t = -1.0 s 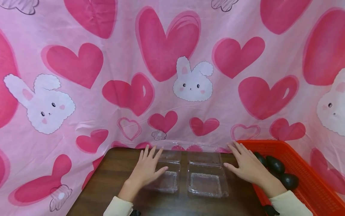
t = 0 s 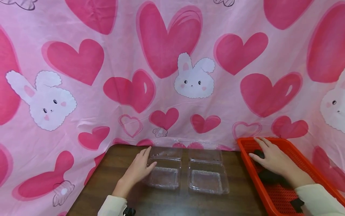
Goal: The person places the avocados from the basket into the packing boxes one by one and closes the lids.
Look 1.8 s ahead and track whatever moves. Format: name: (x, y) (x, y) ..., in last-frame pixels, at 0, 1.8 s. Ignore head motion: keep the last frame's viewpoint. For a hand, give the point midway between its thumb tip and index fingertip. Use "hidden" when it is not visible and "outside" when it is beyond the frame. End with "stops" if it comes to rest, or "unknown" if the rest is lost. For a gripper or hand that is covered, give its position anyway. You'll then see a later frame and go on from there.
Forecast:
left hand: (153, 156) (146, 169)

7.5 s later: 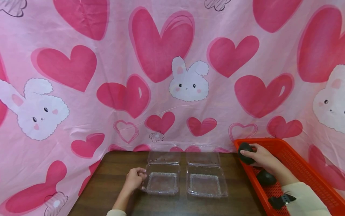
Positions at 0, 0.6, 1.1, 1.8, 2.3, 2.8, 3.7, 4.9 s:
dark green avocado: (247, 153) (230, 154) (217, 155) (199, 157) (185, 161) (174, 165) (161, 173) (155, 177)
right hand: (246, 150) (230, 151) (216, 153) (198, 155) (184, 159) (173, 164) (160, 173) (157, 178)

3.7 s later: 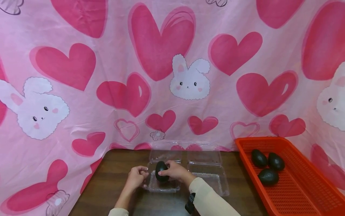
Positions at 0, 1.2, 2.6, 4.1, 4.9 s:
dark green avocado: (162, 172) (156, 176) stops
right hand: (161, 172) (158, 176) (165, 171) (207, 160) (236, 151)

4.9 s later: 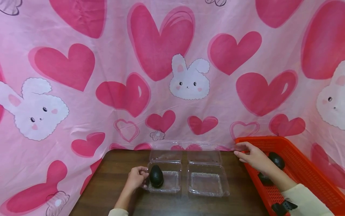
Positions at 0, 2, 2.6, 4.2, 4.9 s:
dark green avocado: (266, 179) (266, 179) (266, 179) (267, 176) (269, 169)
right hand: (236, 151) (276, 171) (270, 173) (266, 174) (267, 166)

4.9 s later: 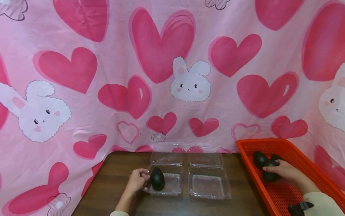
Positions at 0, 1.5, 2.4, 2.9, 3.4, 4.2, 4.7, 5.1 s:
dark green avocado: (271, 171) (241, 148) (211, 151) (199, 155) (188, 163) (175, 172) (171, 176) (170, 177)
right hand: (269, 168) (239, 145) (208, 149) (196, 154) (187, 162) (173, 170) (168, 173) (168, 173)

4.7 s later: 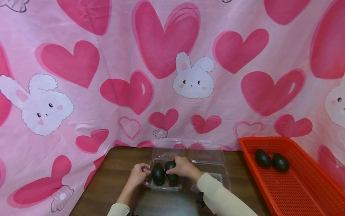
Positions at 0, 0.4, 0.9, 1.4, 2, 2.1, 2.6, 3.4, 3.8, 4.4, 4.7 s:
right hand: (169, 169) (169, 170) (168, 171) (171, 168) (180, 153) (181, 153) (182, 151) (183, 148) (182, 145) (181, 140) (180, 143)

